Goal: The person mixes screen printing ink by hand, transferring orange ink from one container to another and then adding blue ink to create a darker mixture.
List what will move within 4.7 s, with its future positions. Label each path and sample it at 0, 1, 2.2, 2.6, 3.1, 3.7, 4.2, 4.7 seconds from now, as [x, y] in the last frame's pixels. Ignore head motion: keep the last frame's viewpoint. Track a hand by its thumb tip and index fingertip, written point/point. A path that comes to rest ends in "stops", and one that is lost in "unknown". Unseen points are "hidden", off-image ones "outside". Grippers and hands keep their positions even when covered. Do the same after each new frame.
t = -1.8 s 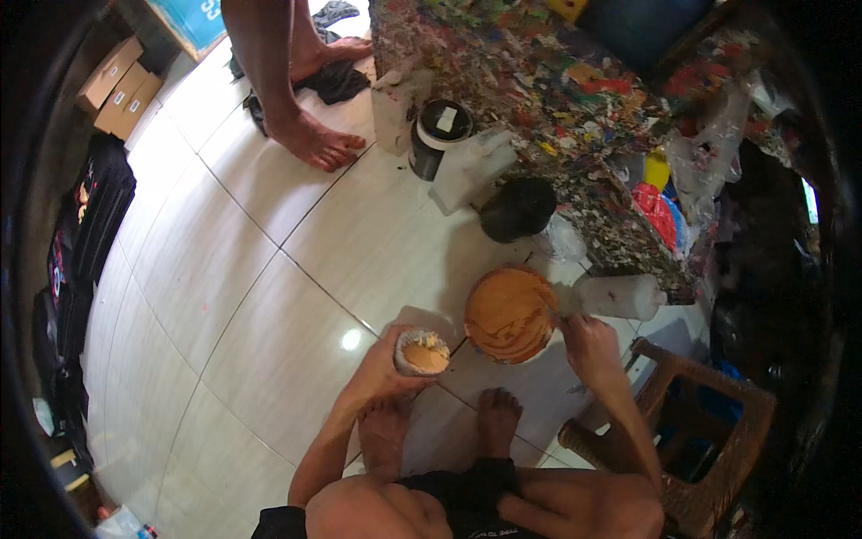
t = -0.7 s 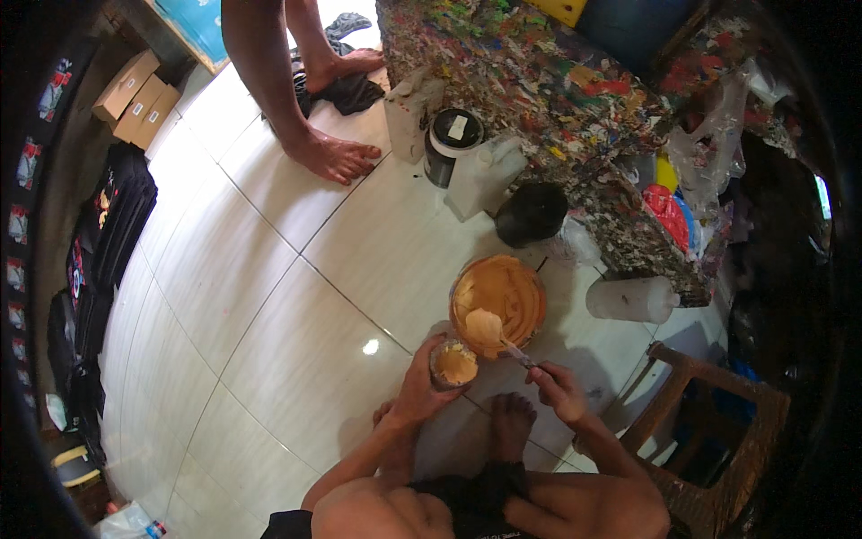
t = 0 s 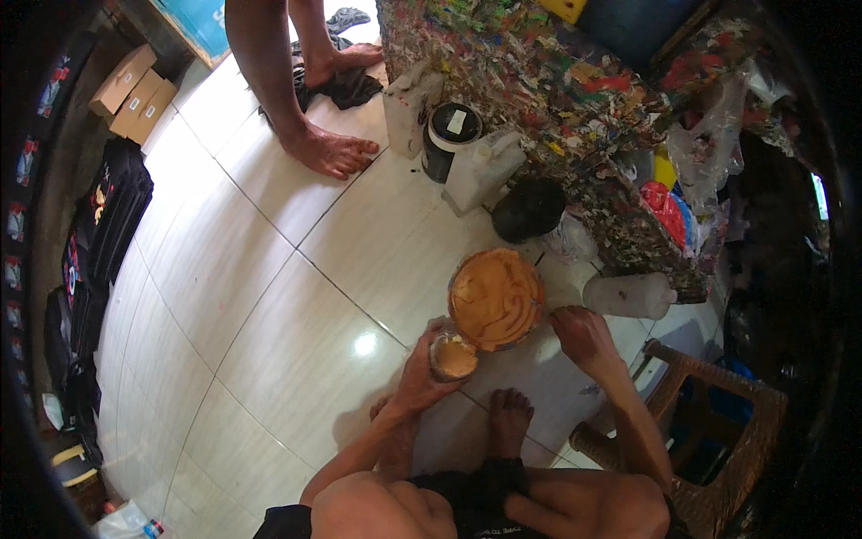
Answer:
clear plastic cup of orange ink: [454, 356] [419, 336] [496, 381] [438, 355] [447, 345] [485, 371] [476, 364] [418, 325]
ink-coated metal spoon: [543, 311] [468, 362] [478, 317] [484, 343] [540, 276] [500, 328] [472, 311] [484, 349]
left hand: [471, 376]/[440, 325] [436, 364]/[411, 317] [497, 404]/[491, 343] [455, 382]/[438, 331] [452, 369]/[438, 310] [485, 399]/[477, 337] [481, 384]/[477, 331] [438, 353]/[419, 308]
right hand: [559, 327]/[557, 320] [517, 393]/[512, 378] [498, 340]/[492, 352] [512, 372]/[510, 362] [550, 307]/[549, 293] [504, 341]/[505, 338] [497, 337]/[495, 356] [535, 377]/[529, 358]

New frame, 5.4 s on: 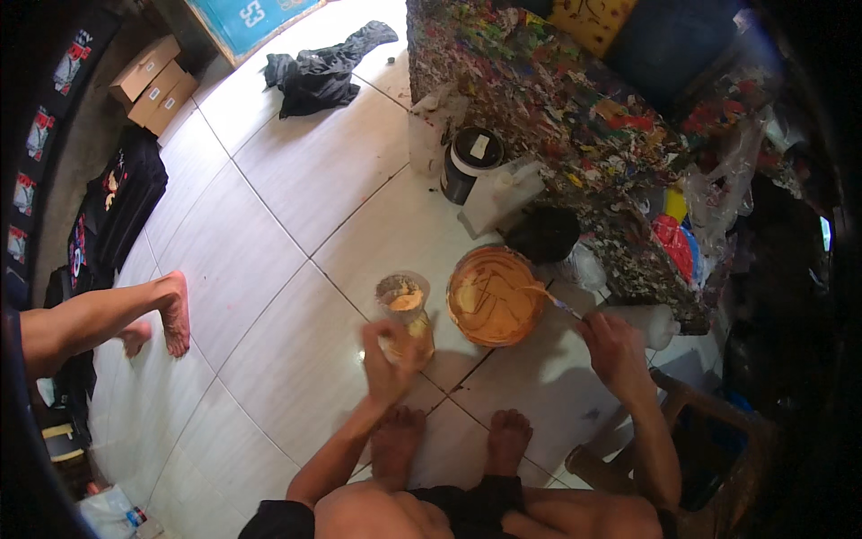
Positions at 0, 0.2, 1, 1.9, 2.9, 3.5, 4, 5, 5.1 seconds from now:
round tub of orange ink: [496, 296] [500, 297] [468, 305] [426, 295] [292, 307] [347, 314] [340, 304] [302, 307] [306, 305]
ink-coated metal spoon: [558, 303] [556, 302] [513, 307] [429, 354] [441, 328] [425, 323] [402, 339] [456, 320] [437, 315]
left hand: [431, 346]/[399, 306] [478, 346]/[459, 312] [440, 354]/[418, 298] [417, 357]/[364, 291] [328, 354]/[290, 319] [376, 370]/[314, 313] [363, 359]/[314, 316] [329, 353]/[296, 320] [330, 353]/[298, 319]
right hand: [585, 327]/[595, 328] [576, 320]/[585, 322] [543, 343]/[546, 344] [447, 373]/[442, 392] [469, 359]/[464, 340] [457, 352]/[449, 329] [456, 355]/[436, 367] [473, 346]/[467, 336] [463, 332]/[452, 333]

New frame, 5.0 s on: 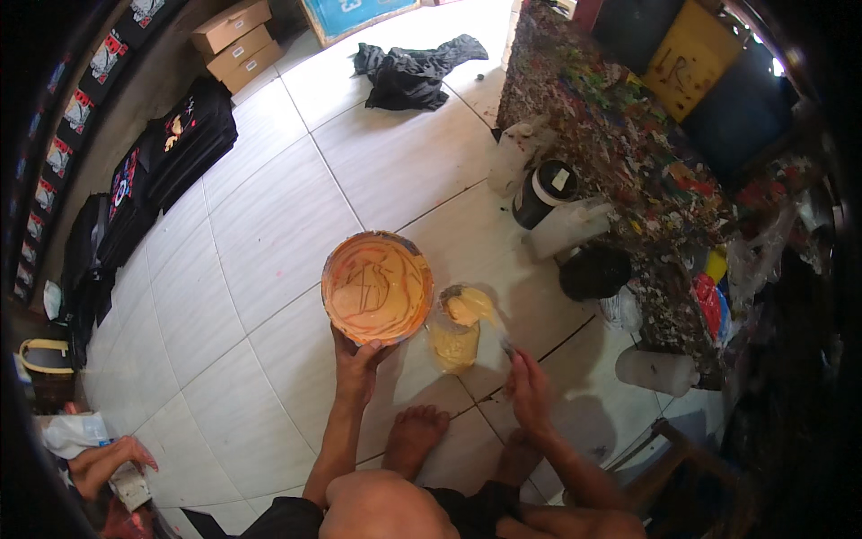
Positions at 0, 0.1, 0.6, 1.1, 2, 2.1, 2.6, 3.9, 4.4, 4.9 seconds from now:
round tub of orange ink: [377, 288] [381, 286] [384, 289] [443, 339] [469, 314] [449, 321] [443, 303] [381, 276] [388, 278] [454, 303]
ink-coated metal spoon: [501, 333] [485, 325] [491, 344] [480, 338] [493, 332] [488, 310] [512, 294] [478, 343] [504, 371] [505, 333]
left hand: [380, 339]/[350, 302] [382, 339]/[352, 301] [385, 342]/[360, 305] [385, 341]/[397, 309] [405, 345]/[408, 275] [401, 348]/[399, 274] [398, 357]/[379, 268] [353, 324]/[332, 280] [347, 319]/[340, 279] [401, 343]/[395, 282]
right hand: [513, 360]/[508, 351] [506, 345]/[494, 345] [529, 365]/[524, 375] [522, 360]/[517, 335] [535, 348]/[533, 335] [529, 349]/[525, 336] [542, 331]/[540, 313] [492, 375]/[497, 356] [516, 407]/[521, 387] [529, 359]/[529, 343]

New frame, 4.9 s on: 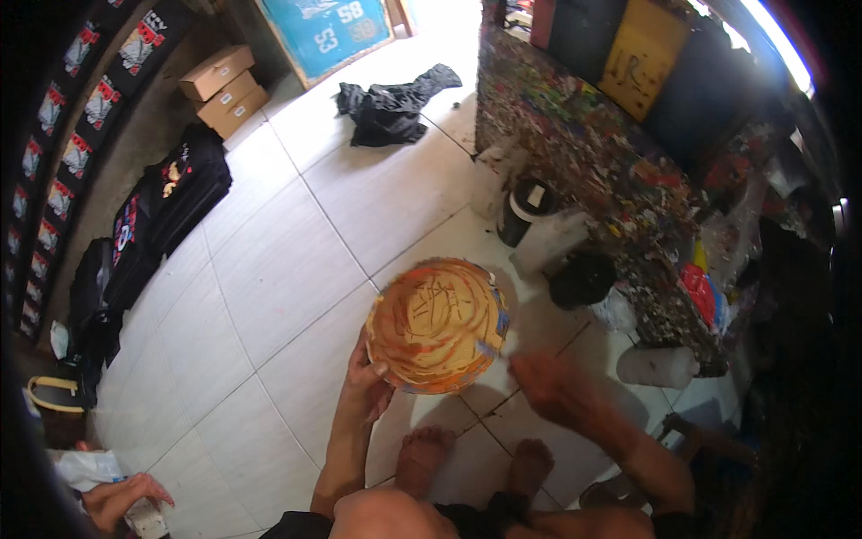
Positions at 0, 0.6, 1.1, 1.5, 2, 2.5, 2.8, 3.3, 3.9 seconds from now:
round tub of orange ink: [436, 326] [416, 326] [433, 319] [422, 327] [425, 357] [421, 359] [418, 349] [423, 350] [432, 348]
ink-coated metal spoon: [489, 349] [468, 351] [437, 381] [439, 356] [483, 338] [488, 356] [465, 341] [466, 337] [471, 348]
left hand: [388, 366]/[382, 313] [380, 379]/[364, 317] [398, 378]/[377, 317] [405, 372]/[365, 322] [408, 411]/[359, 337] [385, 395]/[364, 334] [379, 389]/[364, 333] [369, 380]/[372, 338] [379, 386]/[376, 325]
right hand: [515, 371]/[512, 356] [506, 379]/[506, 370] [465, 399]/[463, 417] [486, 373]/[476, 393] [516, 343]/[506, 361] [518, 355]/[511, 379] [509, 351]/[510, 370] [488, 371]/[498, 368] [493, 377]/[504, 373]

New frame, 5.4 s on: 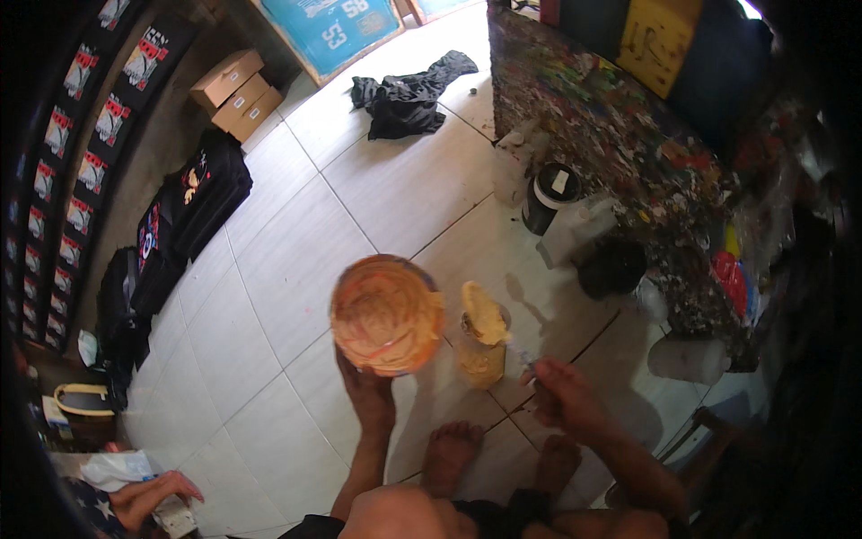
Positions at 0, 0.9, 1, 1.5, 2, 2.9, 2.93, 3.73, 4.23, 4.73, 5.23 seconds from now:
round tub of orange ink: [387, 314] [409, 325] [410, 326] [468, 334] [468, 339] [473, 334] [474, 334] [416, 311] [395, 330] [426, 343] [446, 369]
ink-coated metal spoon: [510, 346] [521, 384] [531, 390] [510, 383] [493, 382] [529, 333] [523, 340] [502, 345] [516, 360] [558, 385] [500, 361]
left hand: [372, 362]/[345, 332] [380, 364]/[368, 339] [381, 363]/[368, 336] [440, 386]/[404, 330] [417, 377]/[411, 331] [430, 387]/[406, 316] [432, 389]/[406, 315] [402, 363]/[363, 327] [362, 370]/[360, 345] [370, 357]/[382, 342] [414, 358]/[418, 322]
right hand: [537, 369]/[522, 388] [535, 420]/[537, 397] [543, 425]/[547, 400] [528, 413]/[525, 396] [522, 406]/[532, 404] [559, 380]/[557, 371] [560, 379]/[559, 372] [541, 372]/[528, 386] [525, 396]/[529, 371] [565, 432]/[572, 410] [537, 377]/[519, 360]

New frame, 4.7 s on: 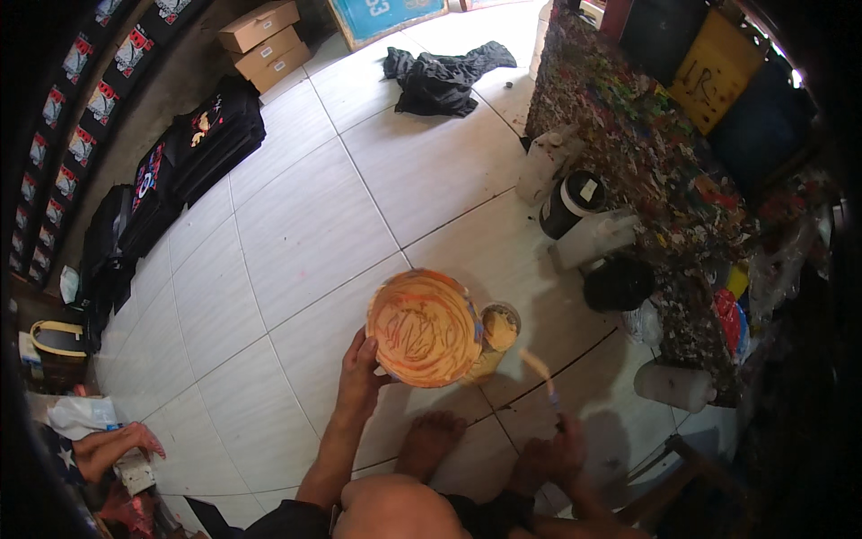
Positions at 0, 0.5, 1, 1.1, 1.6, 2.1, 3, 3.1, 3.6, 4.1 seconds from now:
round tub of orange ink: [424, 327] [446, 356] [452, 337] [459, 331] [471, 329] [476, 344] [480, 329] [478, 315] [489, 240] [485, 243]
ink-coated metal spoon: [550, 387] [499, 355] [524, 338] [499, 370] [508, 362] [519, 341] [474, 370] [474, 349] [568, 331] [579, 344]
left hand: [366, 334]/[377, 321] [416, 342]/[422, 304] [404, 353]/[401, 289] [410, 357]/[400, 290] [417, 355]/[402, 297] [408, 339]/[427, 305] [425, 350]/[418, 307] [420, 328]/[418, 296] [449, 242]/[463, 237] [442, 297]/[421, 279]
right hand: [550, 435]/[560, 413] [534, 376]/[518, 357] [544, 370]/[544, 365] [522, 405]/[524, 395] [544, 366]/[530, 382] [538, 371]/[546, 371] [494, 385]/[490, 398] [511, 371]/[499, 391] [595, 360]/[577, 372] [599, 372]/[582, 379]

